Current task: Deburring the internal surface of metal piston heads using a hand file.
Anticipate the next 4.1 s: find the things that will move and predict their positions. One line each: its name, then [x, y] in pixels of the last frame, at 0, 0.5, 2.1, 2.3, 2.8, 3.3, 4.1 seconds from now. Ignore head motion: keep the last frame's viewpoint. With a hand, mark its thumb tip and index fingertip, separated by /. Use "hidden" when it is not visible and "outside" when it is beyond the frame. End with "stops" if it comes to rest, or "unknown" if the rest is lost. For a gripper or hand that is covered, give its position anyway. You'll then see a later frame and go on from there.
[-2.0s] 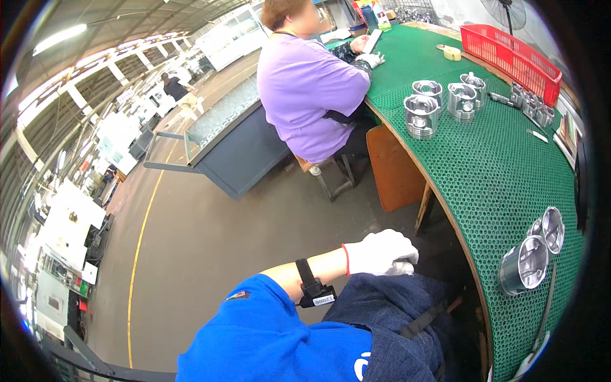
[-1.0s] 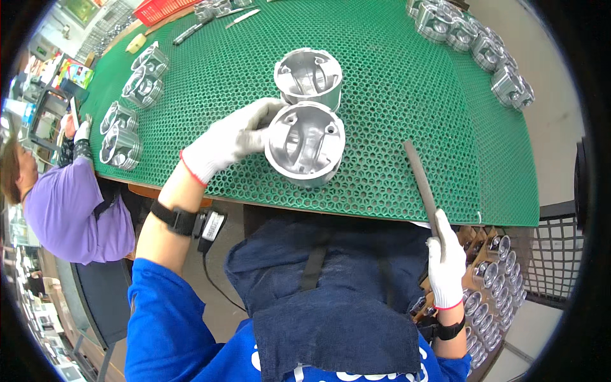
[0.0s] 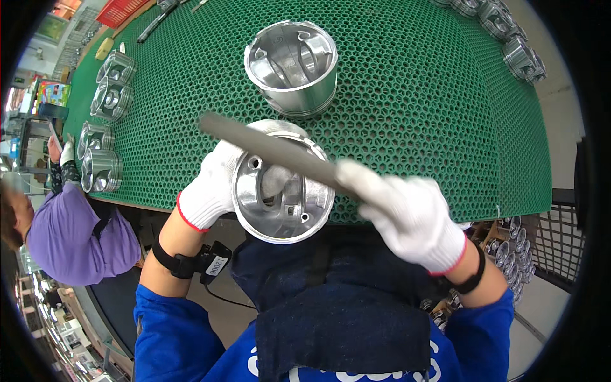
flat metal hand file: [286, 156] [284, 111] hidden [476, 154] [369, 211] [304, 220] [436, 116]
shiny metal piston head: [283, 186] [271, 198] [268, 185] [266, 187] [264, 201] [262, 221] [128, 115]
left hand: [289, 188]/[295, 136] [289, 186]/[292, 142] [250, 188]/[228, 145] [246, 189]/[226, 142] [264, 185]/[257, 151] [274, 207]/[281, 173] [123, 125]/[107, 113]
right hand: [368, 223]/[345, 182] [370, 171]/[345, 125] [457, 169]/[451, 145] [464, 164]/[458, 137] [412, 270]/[408, 235] [385, 253]/[359, 225] [452, 189]/[448, 148]

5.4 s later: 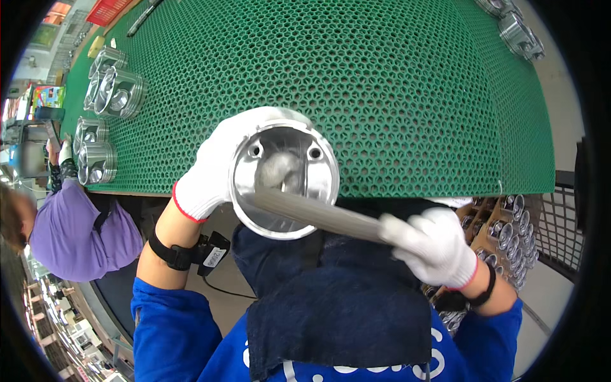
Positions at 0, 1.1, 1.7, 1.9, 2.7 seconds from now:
flat metal hand file: [325, 216] [393, 70] [396, 73] [405, 76] [324, 190]
shiny metal piston head: [284, 179] [262, 124] [276, 135] [275, 136] [260, 159]
left hand: [288, 169]/[297, 124] [280, 174]/[217, 98] [255, 149]/[226, 102] [261, 141]/[240, 100] [257, 157]/[260, 107]
right hand: [386, 246]/[366, 212] [426, 127]/[416, 87] [428, 133]/[420, 96] [433, 142]/[421, 107] [378, 223]/[356, 185]

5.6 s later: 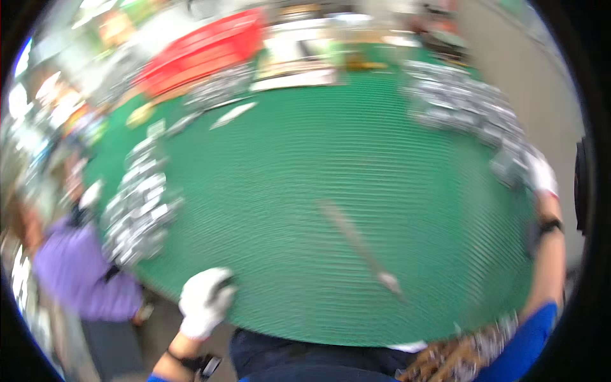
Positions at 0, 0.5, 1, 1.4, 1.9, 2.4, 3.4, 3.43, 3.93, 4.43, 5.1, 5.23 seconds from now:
flat metal hand file: [361, 248] [361, 248] [361, 248] [367, 235] [373, 222] [376, 246] [308, 343] [298, 332] [265, 269] [353, 282] [313, 334] [272, 276]
shiny metal piston head: [511, 166] [481, 194] [406, 246] [219, 324] [253, 316] [264, 316] [267, 323] [267, 323] [262, 322] [281, 303] [280, 322] [281, 319]
shiny metal piston head: hidden hidden [415, 172] [241, 241] [259, 231] stops
left hand: [232, 287]/[230, 273] [244, 279]/[239, 265] [248, 275]/[243, 263] [233, 288]/[230, 276] [255, 286]/[264, 255] [265, 289]/[271, 263] [279, 311]/[288, 284] [280, 312]/[288, 284] [278, 315]/[277, 281] [269, 324]/[236, 269] [289, 309]/[299, 282] [294, 308]/[303, 283]

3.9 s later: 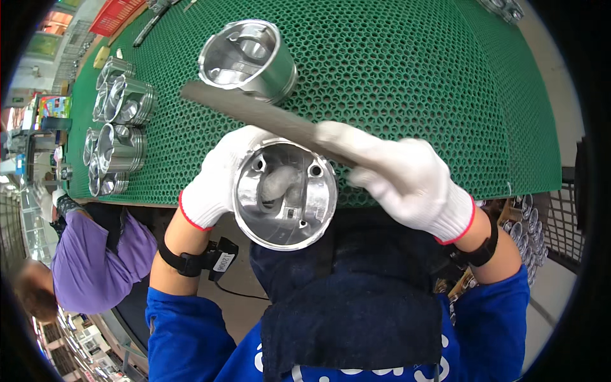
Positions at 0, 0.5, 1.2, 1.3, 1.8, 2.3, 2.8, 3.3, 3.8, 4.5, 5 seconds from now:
flat metal hand file: [270, 119] [391, 122] [354, 207] [282, 129] [344, 88] [438, 78] [437, 71] [385, 78] [413, 84] [325, 224] [331, 177]
shiny metal piston head: [284, 194] [306, 156] [312, 182] [313, 177] [308, 179] [308, 195] [124, 221] [76, 137] [92, 137] hidden hidden
shiny metal piston head: [248, 62] [248, 62] [248, 62] [248, 62] [248, 62] [248, 62] [248, 62] [248, 62] [296, 160] [297, 188] [300, 192]
left hand: [304, 184]/[289, 141] [292, 204]/[231, 134] [317, 169]/[321, 132] [325, 165]/[326, 133] [320, 175]/[312, 119] [326, 248]/[334, 221] [154, 229]/[142, 223] [80, 126]/[71, 113] [305, 225]/[305, 203] [313, 172]/[318, 140] [318, 183]/[317, 143]
right hand: [353, 182]/[331, 135] [436, 204]/[423, 166] [410, 235]/[389, 200] [379, 188]/[350, 142] [401, 148]/[380, 104] [463, 147]/[455, 111] [463, 129]/[460, 98] [417, 148]/[411, 109] [440, 171]/[434, 127] [397, 252]/[375, 228] [401, 219]/[380, 183]

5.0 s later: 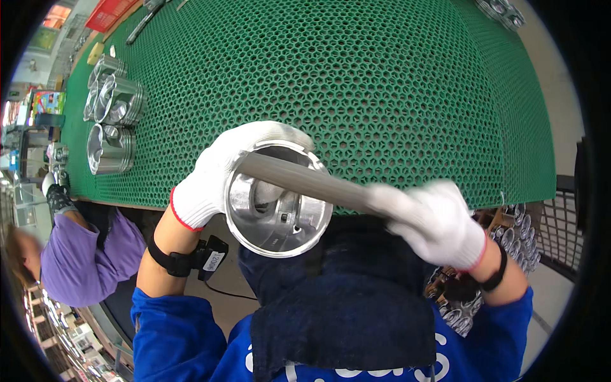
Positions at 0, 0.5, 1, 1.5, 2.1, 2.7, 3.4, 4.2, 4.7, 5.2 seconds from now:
flat metal hand file: [313, 183] [379, 98] [382, 196] [262, 134] [317, 80] [513, 67] [206, 170] [44, 269] [370, 62] [370, 62]
shiny metal piston head: [279, 199] [263, 138] [298, 160] [292, 176] [289, 177] [310, 173] [85, 191] [89, 174] stops
left hand: [296, 190]/[300, 149] [280, 212]/[178, 138] [291, 165]/[273, 118] [306, 161]/[313, 127] [303, 164]/[306, 127] [295, 225]/[309, 201] [99, 187]/[85, 179] [147, 175]/[127, 162] [201, 170]/[191, 158] [216, 173]/[208, 157]
right hand: [385, 227]/[362, 190] [419, 182]/[407, 137] [424, 244]/[417, 211] [366, 195]/[336, 150] [379, 137]/[357, 91] [493, 73]/[475, 69] [136, 278]/[150, 280] [133, 380]/[115, 358] outside outside

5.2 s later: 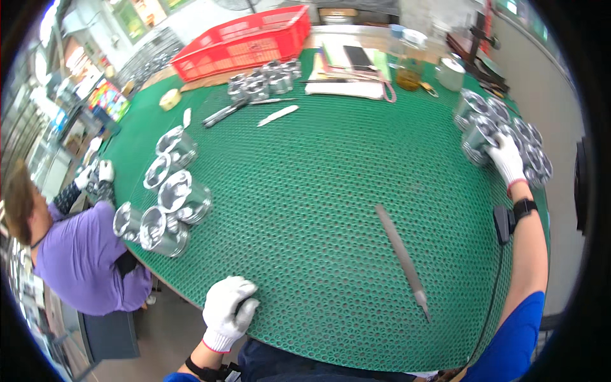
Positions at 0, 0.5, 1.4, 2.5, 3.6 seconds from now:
flat metal hand file: [403, 260] [403, 260] [405, 251] [304, 348] [370, 366]
shiny metal piston head: [479, 141] [440, 219] [316, 328] [300, 351] [314, 336]
shiny metal piston head: hidden [456, 172] [316, 253] stops
left hand: [253, 301]/[252, 289] [256, 300]/[253, 289] [316, 322]/[322, 285] [302, 331]/[322, 309] [288, 325]/[280, 280]
right hand: [487, 146]/[493, 140] [456, 207]/[461, 197] [422, 299]/[423, 282] outside/[340, 366] outside/[391, 381]

